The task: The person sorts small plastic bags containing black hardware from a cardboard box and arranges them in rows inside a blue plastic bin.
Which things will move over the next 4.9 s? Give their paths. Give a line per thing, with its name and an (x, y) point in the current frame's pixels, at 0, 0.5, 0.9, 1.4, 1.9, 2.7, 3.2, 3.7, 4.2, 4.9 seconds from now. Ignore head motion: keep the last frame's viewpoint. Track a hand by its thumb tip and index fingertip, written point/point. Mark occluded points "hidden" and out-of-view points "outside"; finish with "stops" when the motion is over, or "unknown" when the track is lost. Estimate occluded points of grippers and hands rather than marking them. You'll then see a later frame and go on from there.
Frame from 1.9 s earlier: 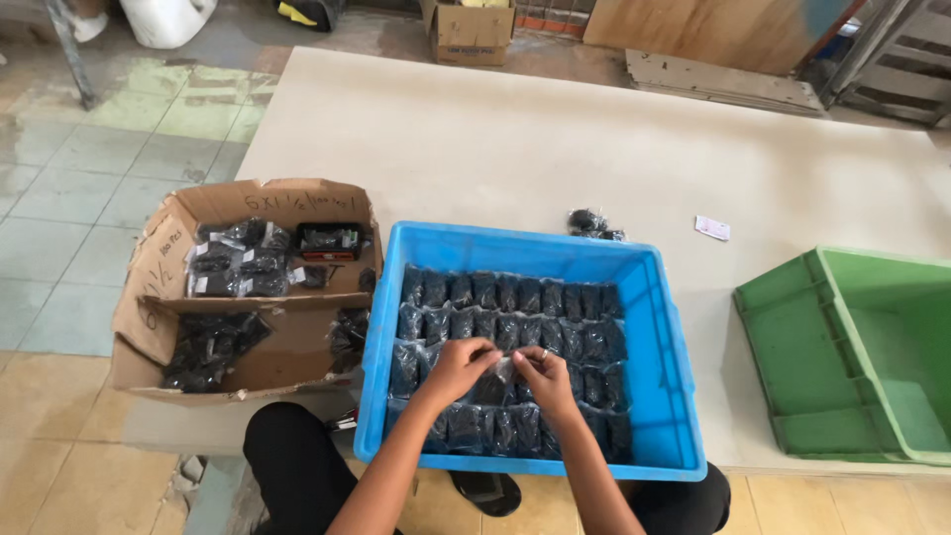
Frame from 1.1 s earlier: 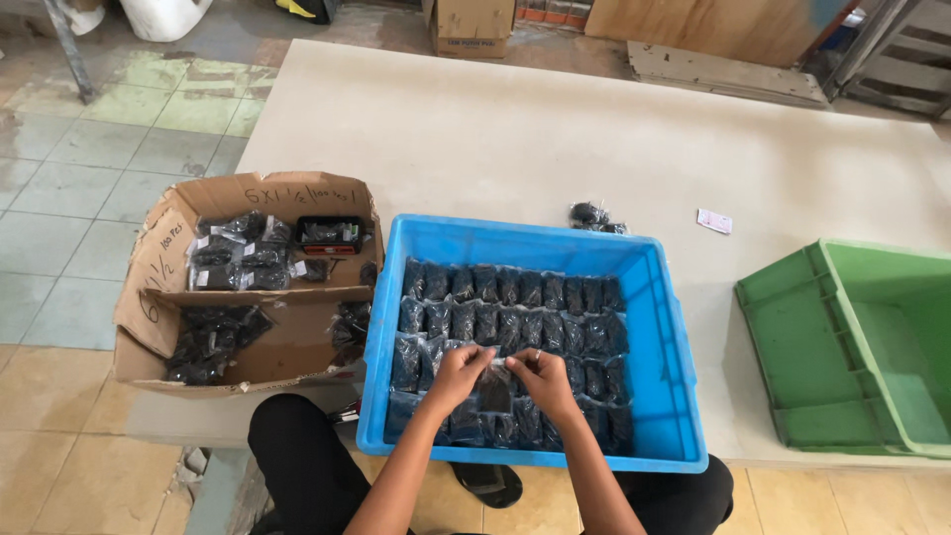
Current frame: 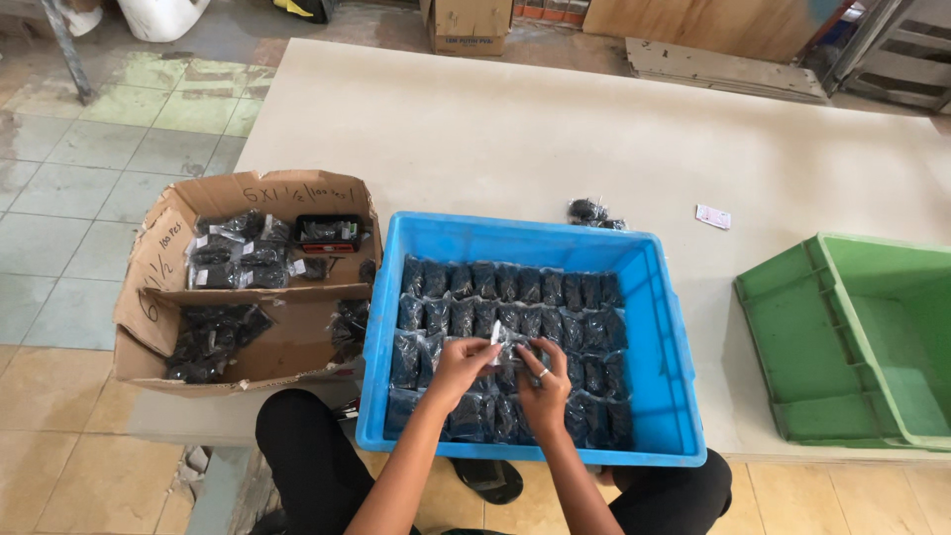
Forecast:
small plastic bag of black screws: (504, 358) (498, 352) (493, 351) (487, 356) (493, 336) (517, 360) (516, 365) (514, 368) (490, 353) hidden
left hand: (502, 343)/(500, 347) (477, 338)/(479, 341) (468, 337)/(472, 343) (465, 334)/(467, 339) (469, 318)/(471, 324) (508, 335)/(508, 337) (510, 386)/(509, 352) (504, 374)/(507, 353) (483, 366)/(489, 320) (227, 343)/(211, 316)
right hand: (522, 366)/(518, 346) (523, 356)/(519, 347) (508, 371)/(516, 348) (505, 385)/(508, 357) (526, 351)/(509, 352) (509, 391)/(507, 348) (520, 373)/(509, 347) (522, 360)/(509, 353) (491, 350)/(494, 332) (280, 341)/(269, 322)

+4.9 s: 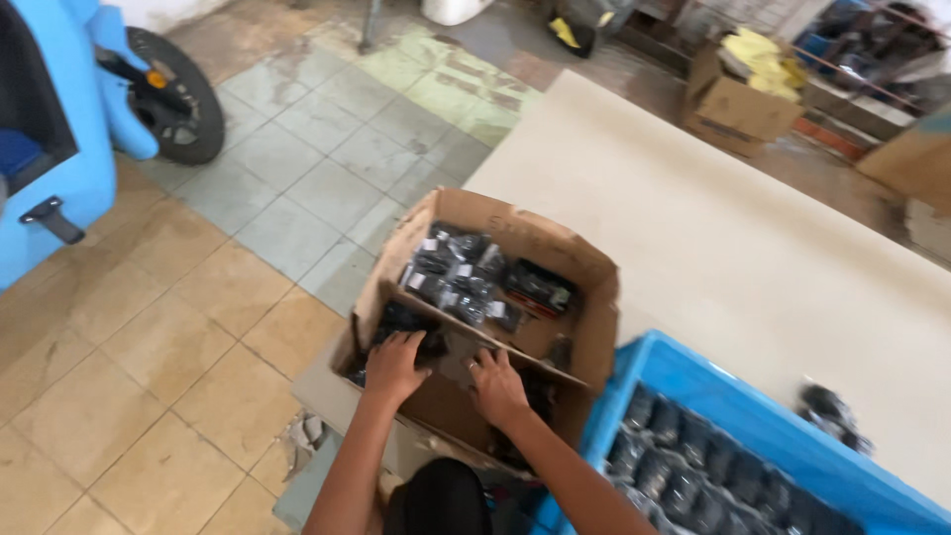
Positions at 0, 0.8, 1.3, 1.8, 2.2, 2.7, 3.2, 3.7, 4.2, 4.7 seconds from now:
small plastic bag of black screws: hidden hidden (608, 450) outside outside outside outside outside outside outside
left hand: (430, 372)/(425, 334) (397, 345)/(398, 340) (601, 435)/(597, 418) outside outside outside outside outside outside outside
right hand: (471, 392)/(469, 365) (406, 390)/(416, 399) (615, 471)/(609, 466) outside outside outside outside outside outside outside

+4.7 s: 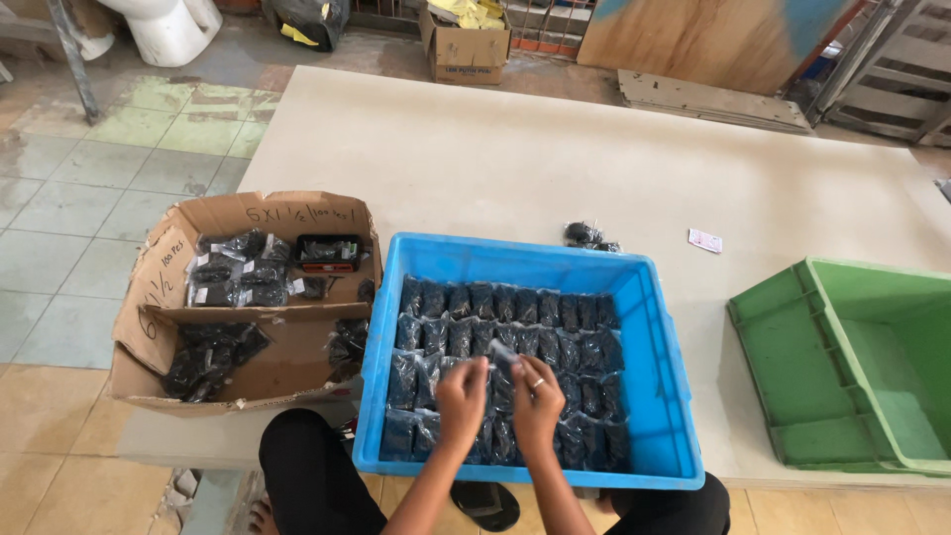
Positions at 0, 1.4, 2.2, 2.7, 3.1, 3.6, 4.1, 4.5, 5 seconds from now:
small plastic bag of black screws: (501, 372) (471, 385) (481, 365) (477, 363) (495, 370) (500, 373) (502, 370) (517, 383) (544, 358)
left hand: (484, 361)/(490, 377) (457, 356)/(461, 367) (451, 343)/(460, 350) (443, 345)/(451, 350) (484, 349)/(486, 355) (499, 372)/(499, 370) (507, 376)/(498, 362) (520, 384)/(515, 376) (542, 375)/(525, 320)
right hand: (516, 370)/(514, 358) (486, 394)/(478, 392) (498, 387)/(493, 381) (489, 393)/(478, 401) (490, 394)/(494, 365) (511, 382)/(506, 367) (523, 368)/(531, 338) (535, 372)/(544, 348) (540, 397)/(557, 343)

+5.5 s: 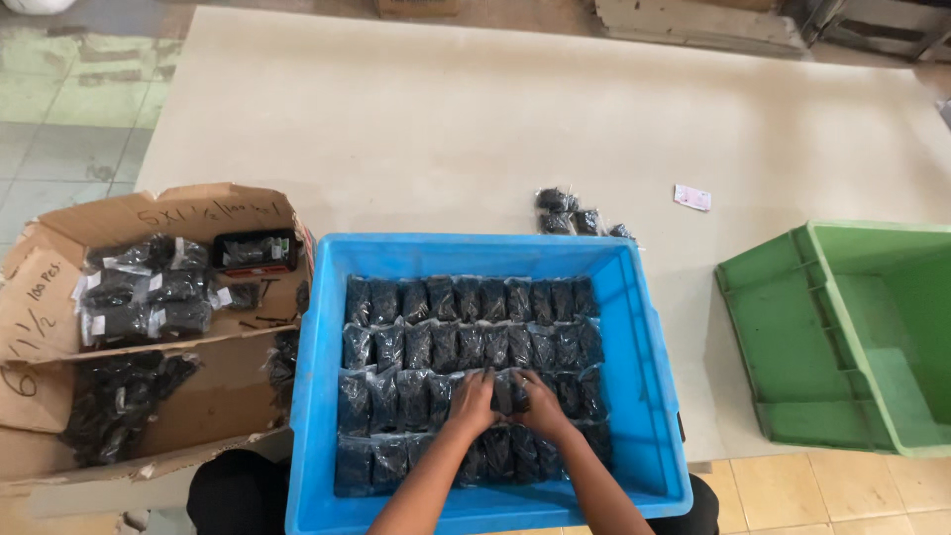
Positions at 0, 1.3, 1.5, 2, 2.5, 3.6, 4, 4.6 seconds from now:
small plastic bag of black screws: hidden hidden hidden hidden hidden (409, 411) (465, 431) (462, 418)
left hand: (503, 420)/(492, 369) (253, 393)/(234, 342) (141, 401)/(105, 348) (119, 400)/(81, 342) (131, 406)/(138, 400) (401, 424)/(401, 401) (443, 429)/(442, 409) (456, 434)/(445, 413)
right hand: (504, 424)/(509, 372) (282, 375)/(257, 344) (163, 384)/(120, 354) (205, 388)/(226, 361) (215, 363)/(226, 362) (443, 387)/(449, 396) (489, 412)/(494, 419) (477, 416)/(483, 399)

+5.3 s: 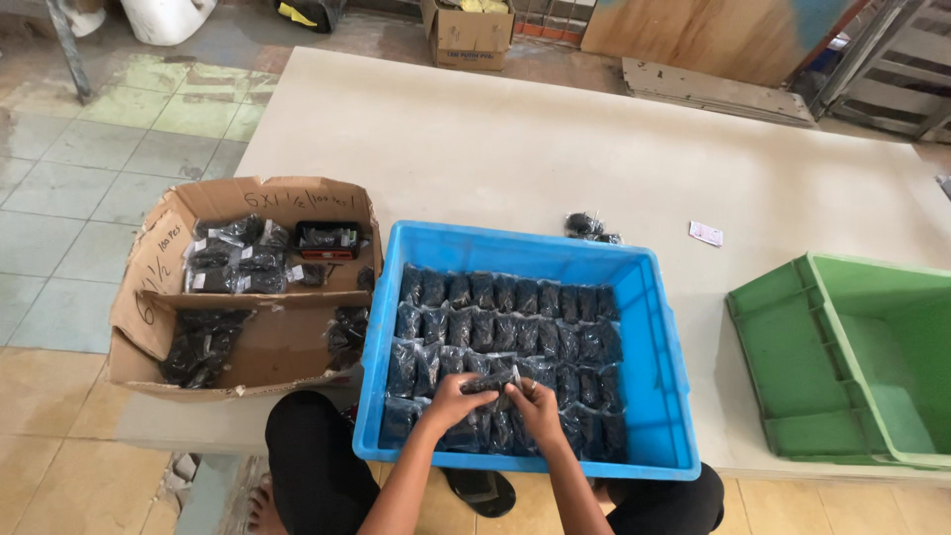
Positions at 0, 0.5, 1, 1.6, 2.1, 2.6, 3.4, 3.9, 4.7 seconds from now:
small plastic bag of black screws: (492, 383) (503, 380) (507, 371) (495, 372) (488, 369) (493, 373) (521, 398) (495, 424) (487, 426)
left hand: (497, 393)/(496, 387) (504, 372)/(501, 364) (500, 371)/(495, 359) (482, 359)/(484, 357) (484, 366)/(474, 357) (488, 366)/(485, 363) (485, 413)/(487, 397) (479, 431)/(476, 419) (473, 427)/(473, 421)
right hand: (508, 387)/(526, 403) (494, 404)/(510, 370) (514, 387)/(520, 378) (496, 371)/(500, 364) (489, 382)/(502, 375) (495, 404)/(494, 354) (522, 414)/(518, 390) (502, 430)/(495, 420) (497, 436)/(486, 410)

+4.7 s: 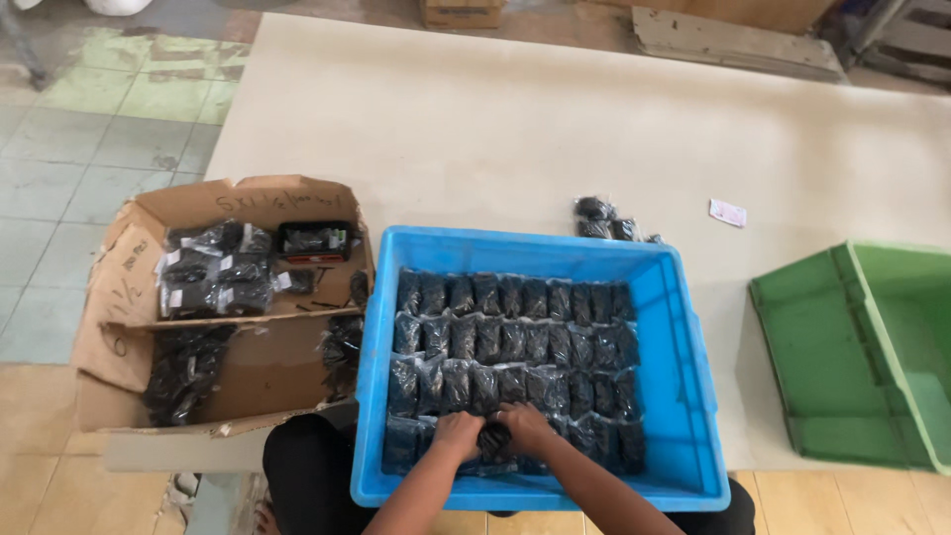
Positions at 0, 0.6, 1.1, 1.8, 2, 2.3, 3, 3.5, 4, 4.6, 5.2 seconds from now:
small plastic bag of black screws: hidden hidden hidden hidden hidden (254, 377) (391, 331) (507, 379) (520, 396) (503, 419) (501, 419)
left hand: (478, 442)/(478, 434) (403, 409)/(392, 355) (214, 371)/(193, 334) (206, 392)/(201, 356) (220, 388)/(213, 361) (228, 398)/(223, 387) (350, 333)/(352, 325) (473, 367)/(477, 370) (500, 400)/(497, 398) (497, 403)/(500, 397) (498, 404)/(497, 405)
right hand: (504, 448)/(491, 420) (403, 374)/(410, 357) (218, 359)/(214, 335) (235, 361)/(228, 350) (261, 373)/(254, 346) (283, 383)/(289, 377) (427, 325)/(432, 314) (538, 383)/(558, 354) (538, 392)/(538, 388) (512, 410)/(514, 390) (510, 402)/(508, 396)

